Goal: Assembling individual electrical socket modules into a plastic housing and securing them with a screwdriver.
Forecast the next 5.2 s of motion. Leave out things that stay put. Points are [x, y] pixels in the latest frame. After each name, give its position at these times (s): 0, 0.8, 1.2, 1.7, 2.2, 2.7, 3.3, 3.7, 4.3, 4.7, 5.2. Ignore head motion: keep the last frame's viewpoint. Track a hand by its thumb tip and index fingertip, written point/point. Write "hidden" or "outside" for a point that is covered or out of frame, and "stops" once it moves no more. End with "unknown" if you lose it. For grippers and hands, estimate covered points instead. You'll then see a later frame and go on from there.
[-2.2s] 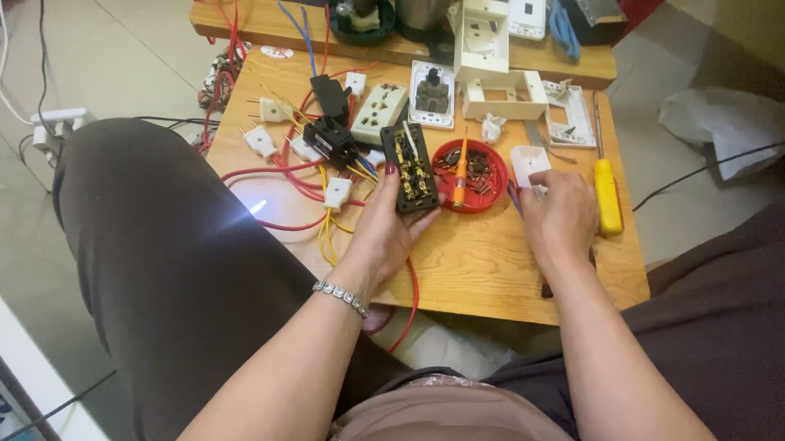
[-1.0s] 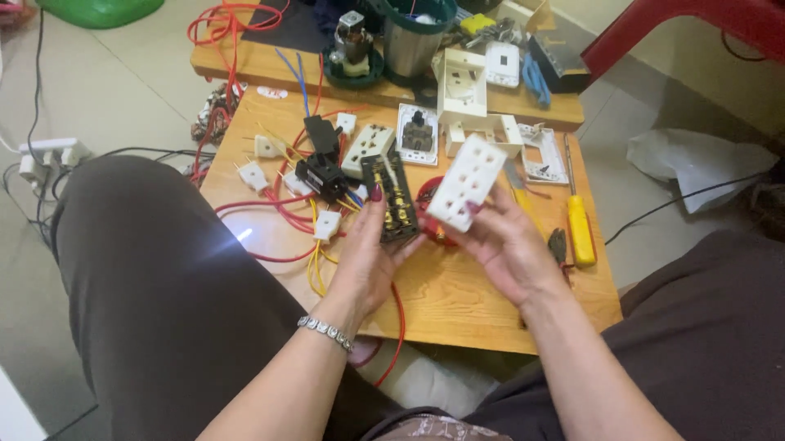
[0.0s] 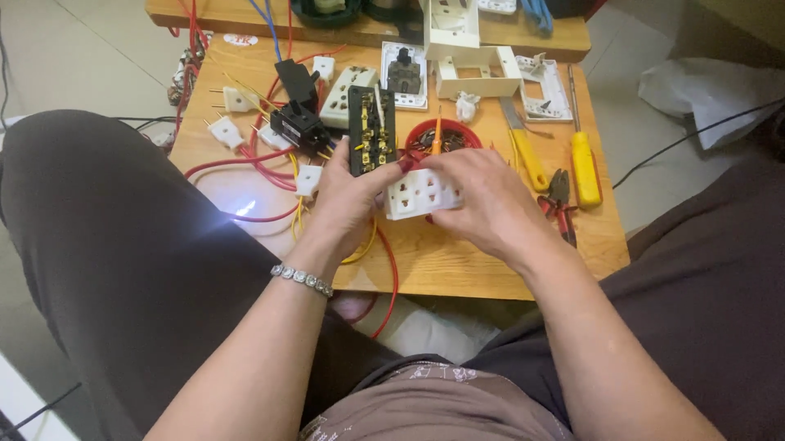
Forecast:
black socket base with brass contacts: [372, 131] [399, 137] [403, 138] [398, 143] [399, 143] [397, 142] [397, 136] [394, 144] hidden hidden hidden
white three-outlet socket cover: [424, 194] [427, 143] [428, 144] [425, 145] [425, 144] [426, 145] [423, 146] [419, 139] [428, 153] [432, 156] [429, 160]
left hand: [409, 166]/[380, 140] [385, 146]/[401, 135] [383, 146]/[411, 148] [391, 145]/[418, 149] [388, 146]/[415, 150] [390, 146]/[417, 150] [399, 148]/[419, 145] [442, 180]/[426, 143] [438, 198]/[410, 137] [440, 186]/[415, 138] [434, 181]/[411, 145]
right hand: [441, 219]/[425, 164] [408, 161]/[440, 141] [407, 159]/[443, 142] [409, 159]/[445, 139] [408, 158]/[447, 137] [410, 156]/[446, 139] [406, 160]/[450, 140] [435, 128]/[443, 130] [446, 135]/[444, 148] [446, 133]/[441, 147] [440, 138]/[437, 148]

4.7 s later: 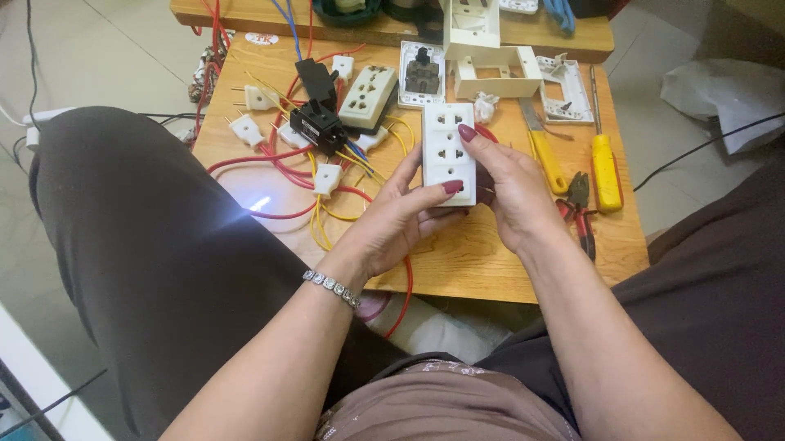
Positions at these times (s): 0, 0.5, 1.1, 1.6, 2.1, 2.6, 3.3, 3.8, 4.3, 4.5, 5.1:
black socket base with brass contacts: hidden hidden hidden hidden hidden [379, 168] [379, 166] [379, 165] [383, 161] [387, 163] [394, 162]
white three-outlet socket cover: [449, 154] [446, 158] [459, 158] [446, 170] [391, 159] [400, 163] [402, 163] [403, 163] [409, 160] [412, 163] [417, 166]
round red dish of screws: [483, 137] [483, 137] [483, 137] [483, 137] [483, 137] [454, 155] [457, 159] [450, 175] stops
left hand: [457, 185]/[431, 136] [451, 179]/[426, 143] [428, 143]/[441, 146] [456, 178]/[446, 168] [408, 159]/[391, 164] [417, 162]/[384, 157] [418, 164]/[382, 161] [423, 165]/[384, 159] [427, 163]/[395, 151] [429, 167]/[398, 155] [437, 176]/[406, 156]
right hand: [463, 130]/[457, 145] [458, 136]/[453, 146] [474, 125]/[464, 141] [456, 133]/[451, 152] [510, 158]/[504, 153] [449, 172]/[462, 180] [508, 167]/[508, 146] [495, 201]/[484, 201] [486, 192]/[481, 187] [485, 191]/[481, 188] [485, 171]/[479, 167]

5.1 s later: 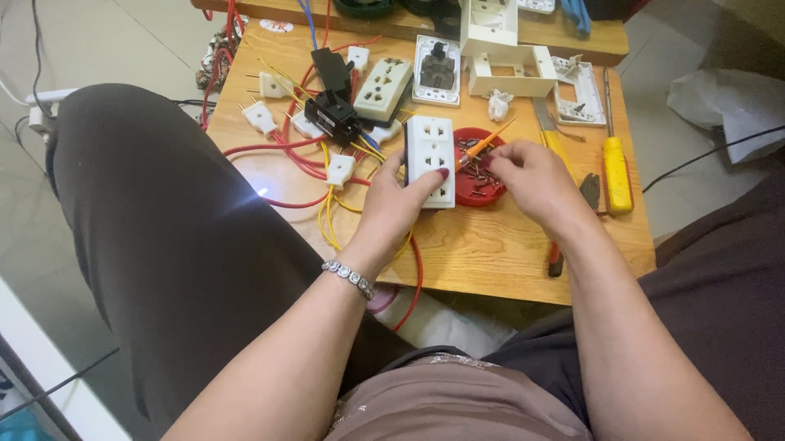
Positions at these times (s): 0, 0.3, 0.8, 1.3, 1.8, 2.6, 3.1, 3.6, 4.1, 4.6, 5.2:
black socket base with brass contacts: [407, 157] [424, 163] [423, 163] [420, 164] [419, 163] hidden hidden hidden [398, 151] [401, 149] hidden
white three-outlet socket cover: [430, 162] [447, 175] [446, 174] [444, 172] [444, 173] [420, 163] [417, 161] [418, 160] [425, 160] stops
small metal screw: hidden hidden [457, 158] [451, 155] [448, 157] [419, 146] [415, 143] [415, 143] [425, 143] stops
left hand: [452, 173]/[418, 152] [456, 192]/[432, 159] [454, 191]/[428, 157] [457, 186]/[432, 162] [455, 186]/[430, 163] [439, 164]/[403, 158] [432, 150]/[399, 156] [422, 147]/[402, 152] [429, 148]/[411, 153] [418, 143]/[416, 154] [414, 145]/[417, 158]
right hand: [497, 170]/[491, 166] [479, 152]/[472, 151] [472, 168]/[466, 167] [471, 160]/[467, 159] [466, 161]/[467, 157] [489, 195]/[492, 192] [496, 186]/[497, 178] [449, 186]/[446, 174] [448, 181]/[446, 172] [450, 177]/[448, 175] [444, 190]/[437, 176]

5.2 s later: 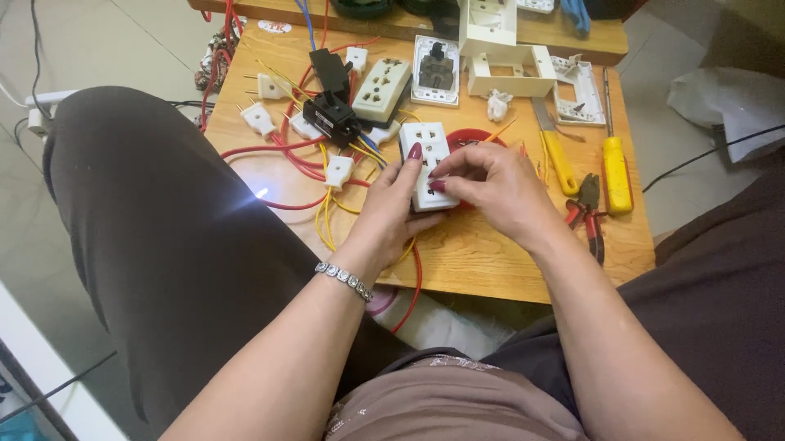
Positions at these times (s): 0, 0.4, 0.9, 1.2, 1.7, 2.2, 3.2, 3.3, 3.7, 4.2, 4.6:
black socket base with brass contacts: hidden hidden hidden hidden hidden hidden [383, 140] [384, 143] [387, 142] [394, 140] [401, 137]
white three-outlet socket cover: [428, 165] [428, 165] [435, 167] [440, 170] [438, 167] [426, 166] [406, 153] [407, 154] [410, 155] [413, 152] [418, 149]
small orange screwdriver: [493, 137] [493, 137] [493, 137] [493, 137] [493, 137] [464, 162] [459, 165] [462, 164] [467, 163] [468, 168] [469, 174]
small metal screw: [428, 148] [428, 147] [439, 149] [445, 154] [439, 150] [427, 150] [412, 140] [415, 142] [418, 144] [422, 148] hidden
small metal screw: [430, 179] [451, 174] [440, 179] [440, 180] [439, 181] [428, 180] hidden hidden hidden hidden hidden
left hand: [413, 146]/[417, 158] [416, 144]/[418, 158] [430, 149]/[423, 159] [433, 151]/[427, 161] [426, 147]/[425, 159] [416, 147]/[413, 159] [425, 163]/[390, 139] [425, 165]/[389, 138] [426, 169]/[392, 139] [421, 176]/[395, 139] [419, 179]/[400, 143]
right hand: [444, 191]/[436, 176] [462, 164]/[454, 157] [454, 188]/[456, 180] [455, 186]/[459, 176] [458, 183]/[467, 177] [469, 156]/[467, 144] [483, 190]/[468, 168] [481, 185]/[470, 165] [493, 180]/[479, 162] [487, 181]/[478, 167] [475, 197]/[480, 180]

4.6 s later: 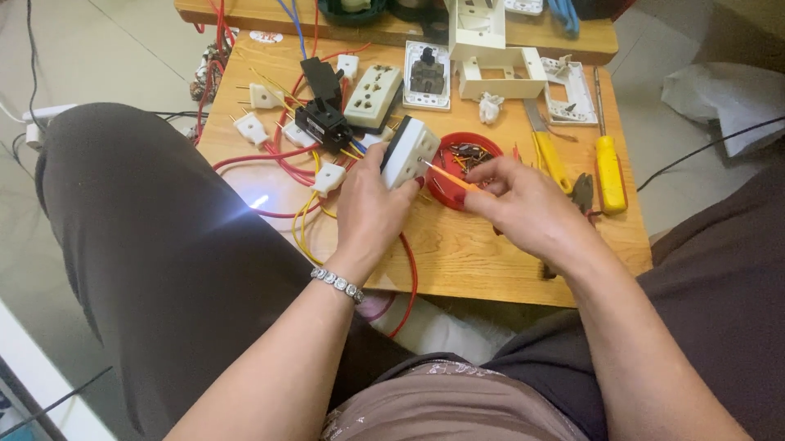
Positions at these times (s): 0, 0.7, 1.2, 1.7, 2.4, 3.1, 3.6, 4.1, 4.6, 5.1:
black socket base with brass contacts: [394, 145] [398, 144] [398, 145] [402, 146] [393, 146] hidden hidden hidden hidden [374, 139]
white three-outlet socket cover: [411, 156] [414, 155] [413, 156] [417, 157] [414, 158] [446, 189] [446, 184] [445, 183] [443, 184] [395, 149]
small orange screwdriver: [459, 181] [458, 177] [458, 180] [461, 178] [470, 160] [473, 132] [482, 128] [488, 129] [480, 132] [468, 154]
left hand: [412, 185]/[392, 151] [413, 187]/[397, 154] [413, 187]/[395, 154] [415, 189]/[398, 154] [430, 184]/[409, 155] [463, 205]/[440, 184] [448, 168]/[443, 177] [451, 188]/[443, 184] [447, 191]/[437, 180] [411, 160]/[381, 143]
right hand: [468, 203]/[473, 185] [482, 192]/[483, 195] [481, 194]/[480, 198] [482, 190]/[475, 181] [500, 178]/[486, 167] [467, 139]/[470, 151] [470, 136]/[475, 159] [471, 135]/[477, 159] [464, 138]/[467, 162] [471, 178]/[463, 162]

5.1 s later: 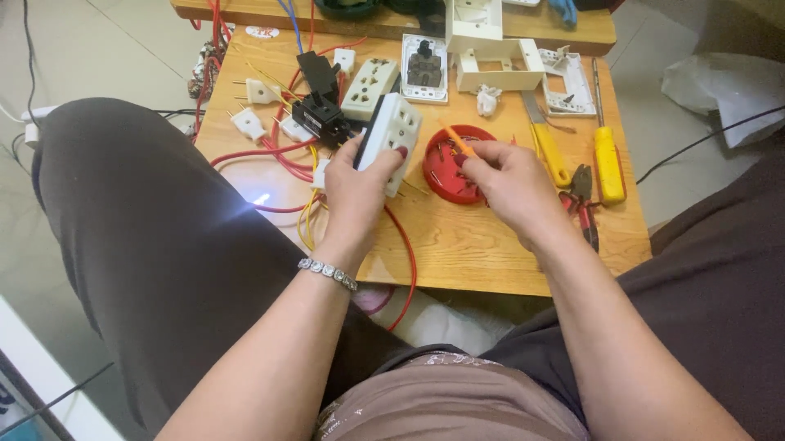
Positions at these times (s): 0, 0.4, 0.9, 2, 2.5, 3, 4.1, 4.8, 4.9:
black socket base with brass contacts: [369, 132] [379, 140] [379, 142] [381, 142] [392, 146] stops
white three-outlet socket cover: [390, 142] [401, 152] [401, 154] [402, 153] [408, 153] stops
small orange screwdriver: [461, 145] [448, 154] [449, 158] [450, 160] [456, 168] [462, 169] stops
left hand: [406, 153]/[377, 137] [414, 162]/[382, 143] [412, 161]/[382, 146] [415, 164]/[387, 147] [413, 178]/[396, 156] [417, 175]/[397, 152] [418, 180]/[400, 160] stops
right hand: [466, 170]/[458, 154] [469, 180]/[457, 162] [475, 174]/[458, 173] [474, 175]/[466, 167] [483, 174]/[476, 192] [483, 181]/[484, 175] [479, 197]/[481, 182] [478, 195]/[474, 178] [484, 188]/[477, 175]

